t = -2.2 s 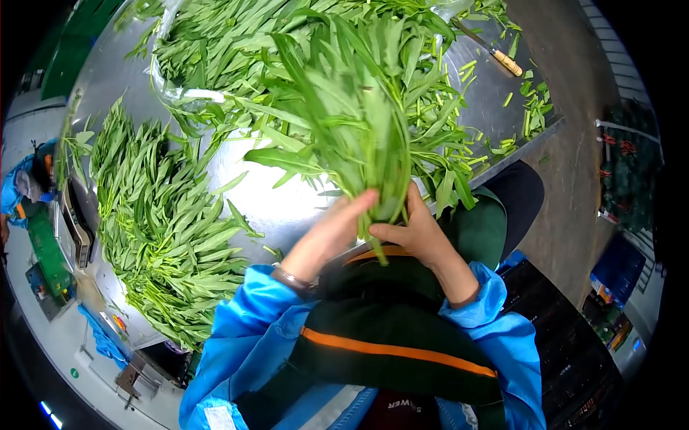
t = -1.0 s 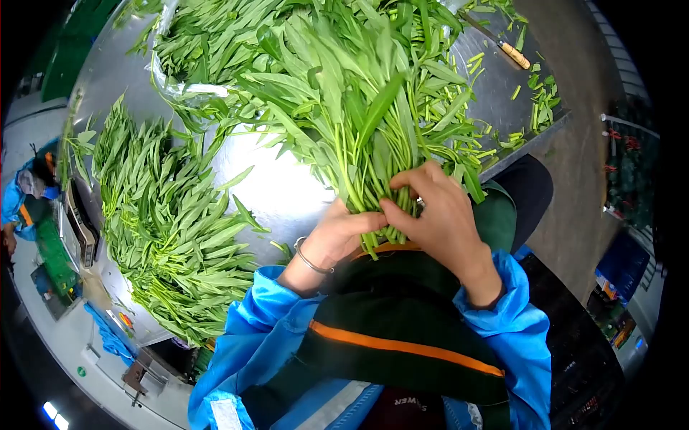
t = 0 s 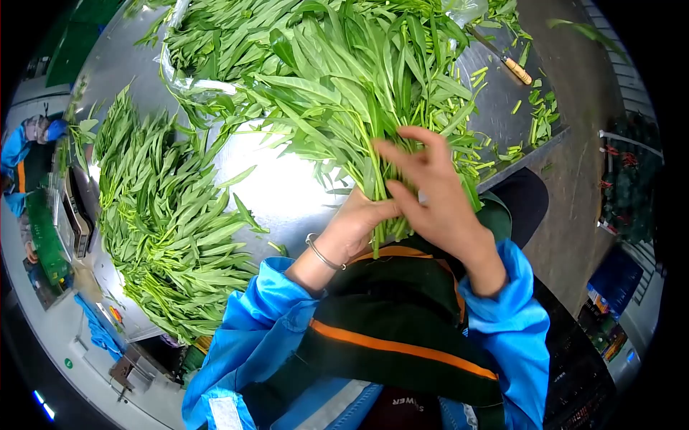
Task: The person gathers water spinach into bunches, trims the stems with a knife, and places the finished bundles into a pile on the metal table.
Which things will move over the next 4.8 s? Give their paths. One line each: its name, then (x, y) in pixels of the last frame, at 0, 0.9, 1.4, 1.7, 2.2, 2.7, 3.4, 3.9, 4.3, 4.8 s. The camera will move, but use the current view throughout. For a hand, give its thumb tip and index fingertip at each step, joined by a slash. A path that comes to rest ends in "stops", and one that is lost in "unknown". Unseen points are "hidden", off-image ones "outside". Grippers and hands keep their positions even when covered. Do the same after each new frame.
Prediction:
bunch of water spinach: (361, 118) (370, 115) (363, 109) (367, 109) (358, 105) (353, 108) (376, 117) (356, 108) (265, 63) (354, 101)
left hand: (407, 205)/(406, 177) (389, 206)/(406, 188) (387, 175)/(395, 169) (409, 195)/(409, 178) (410, 198)/(401, 179) (409, 198)/(403, 181) (398, 195)/(399, 175) (375, 182)/(374, 163) (351, 168)/(339, 134) (397, 179)/(399, 164)
right hand: (398, 189)/(389, 149) (419, 230)/(415, 219) (523, 166)/(491, 144) (399, 209)/(393, 180) (394, 102)/(397, 95) (397, 90)/(398, 86) (424, 176)/(422, 162) (389, 173)/(390, 170) (445, 158)/(438, 151) (431, 181)/(429, 174)

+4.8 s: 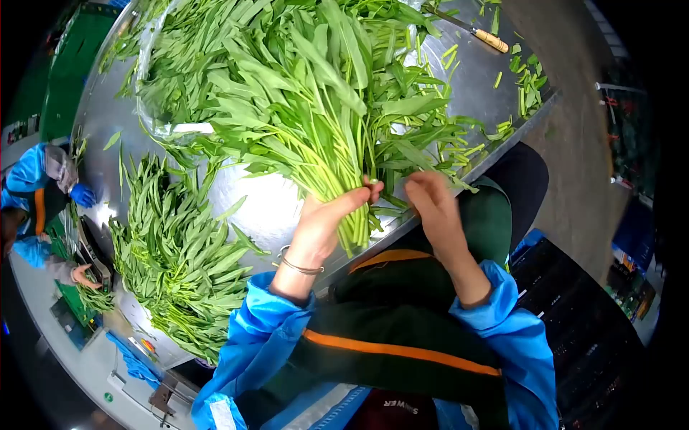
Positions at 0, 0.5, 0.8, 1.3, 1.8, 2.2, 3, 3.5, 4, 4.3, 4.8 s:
bunch of water spinach: (307, 124) (313, 120) (315, 126) (419, 117) (416, 128) (344, 148) (203, 125) (74, 205) (97, 184) stops
left hand: (365, 193)/(366, 177) (366, 181)/(362, 161) (386, 179)/(397, 165) (408, 241)/(384, 177) (408, 225)/(380, 182) (383, 209)/(388, 183) (133, 253)/(109, 222) (64, 244)/(47, 230) (119, 194)/(101, 189) (337, 190)/(311, 147) (386, 180)/(356, 138)
right hand: (407, 185)/(406, 176) (375, 201)/(368, 166) (386, 233)/(428, 171) (417, 159)/(390, 161) (407, 199)/(397, 183) (374, 263)/(394, 207) (322, 261)/(308, 256) (278, 243)/(271, 237) (330, 229)/(320, 218) (417, 177)/(411, 165) (487, 41)/(481, 25)

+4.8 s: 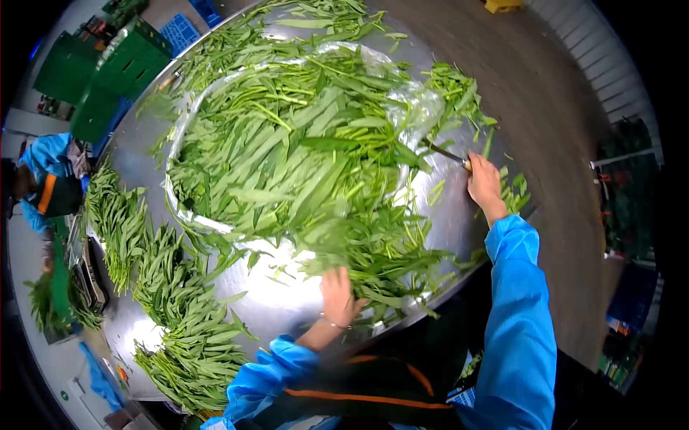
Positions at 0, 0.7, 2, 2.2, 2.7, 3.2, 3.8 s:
knife with wooden handle: (461, 160) (498, 171) (461, 168) (461, 167) (450, 174) (449, 172) (459, 174)
bunch of water spinach: hidden (288, 115) (287, 83) (249, 55) (347, 70) (339, 73) (314, 62)
left hand: (364, 300)/(344, 265) (272, 127)/(283, 112) (260, 97)/(267, 73) (243, 60)/(249, 46) (349, 77)/(335, 56) (345, 74)/(351, 60) (318, 60)/(309, 23)
right hand: (475, 173)/(472, 156) (491, 191)/(488, 173) (463, 189)/(465, 172) (464, 187)/(467, 171) (462, 188)/(465, 172) (460, 190)/(464, 170) (468, 187)/(476, 171)

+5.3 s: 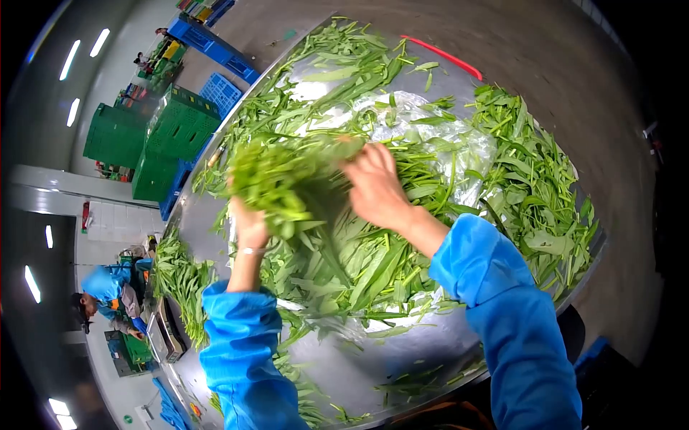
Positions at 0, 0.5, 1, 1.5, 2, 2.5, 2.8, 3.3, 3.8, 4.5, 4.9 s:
knife with wooden handle: (496, 220) (496, 220) (496, 220) (496, 220) (505, 226) (506, 331) (454, 345) (410, 350) (405, 349) (451, 337) hidden
bunch of water spinach: (285, 193) (165, 397) (330, 407) (405, 403) (343, 394) (369, 408) (362, 409) (361, 419) (349, 416) (275, 405) outside
left hand: (263, 189)/(256, 166) (104, 429)/(66, 374) (332, 414)/(314, 381) (423, 409)/(395, 368) (345, 407)/(362, 388) (367, 396)/(396, 385) (360, 397)/(382, 388) (375, 414)/(390, 398) (373, 413)/(377, 387) (291, 403)/(281, 390) (246, 408)/(246, 376)
right hand: (362, 188)/(338, 155) (395, 276)/(384, 232) (389, 395)/(368, 377) (394, 429)/(440, 365) (518, 279)/(523, 256) (474, 382)/(483, 368) (429, 401)/(433, 388) (406, 395)/(405, 392) (403, 397)/(400, 393) (441, 379)/(447, 357) outside/(358, 372)

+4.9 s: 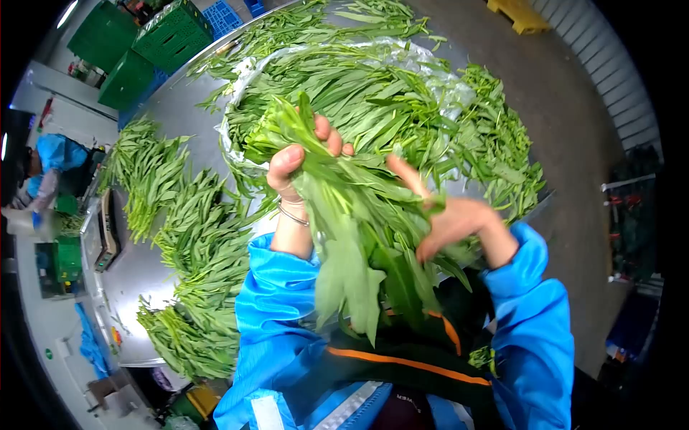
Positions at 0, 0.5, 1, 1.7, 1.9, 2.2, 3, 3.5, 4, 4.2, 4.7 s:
bunch of water spinach: (350, 210) (373, 159) (409, 215) (430, 215) (418, 212) (433, 203) (471, 213) (474, 203) (461, 191) (461, 192) (466, 185)
left hand: (288, 153)/(310, 109) (396, 185)/(392, 153) (289, 176)/(287, 174) (303, 189)/(303, 179) (376, 207)/(367, 174) (332, 191)/(320, 149) (263, 152)/(281, 120) (349, 168)/(329, 136) (384, 170)/(366, 142) (358, 159)/(354, 151) (362, 173)/(343, 142)
right hand: (413, 258)/(394, 156) (405, 233)/(419, 136) (471, 235)/(438, 204) (483, 243)/(458, 193) (472, 248)/(456, 188) (493, 241)/(479, 190) (512, 252)/(496, 222) (502, 248)/(492, 225) (490, 252)/(488, 217) (496, 260)/(493, 211) (500, 254)/(497, 205)

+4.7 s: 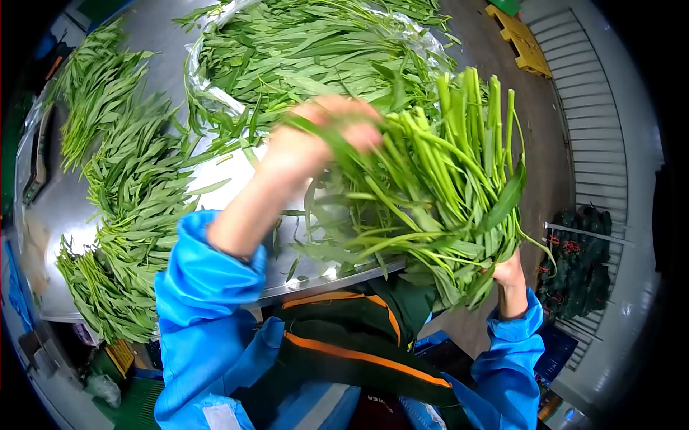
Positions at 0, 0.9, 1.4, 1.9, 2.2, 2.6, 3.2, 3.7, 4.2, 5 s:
bunch of water spinach: (458, 188) (449, 197) (447, 212) (452, 228) (446, 249) (458, 230) (481, 219) (492, 223) (490, 228) (494, 217)
left hand: (374, 140)/(352, 97) (427, 178)/(413, 108) (377, 161)/(379, 103) (313, 99)/(320, 72) (348, 176)/(366, 167) (340, 84)/(348, 69) (422, 203)/(438, 177) (433, 212)/(441, 184) (387, 180)/(396, 135) (343, 128)/(327, 87)
right hand: (475, 266)/(483, 217) (475, 261)/(478, 208) (487, 266)/(493, 228) (489, 282)/(488, 253) (501, 303)/(504, 256) (503, 289)/(497, 237) (532, 262)/(499, 253) (518, 247)/(491, 247) (516, 251)/(484, 262) (513, 248)/(494, 242)

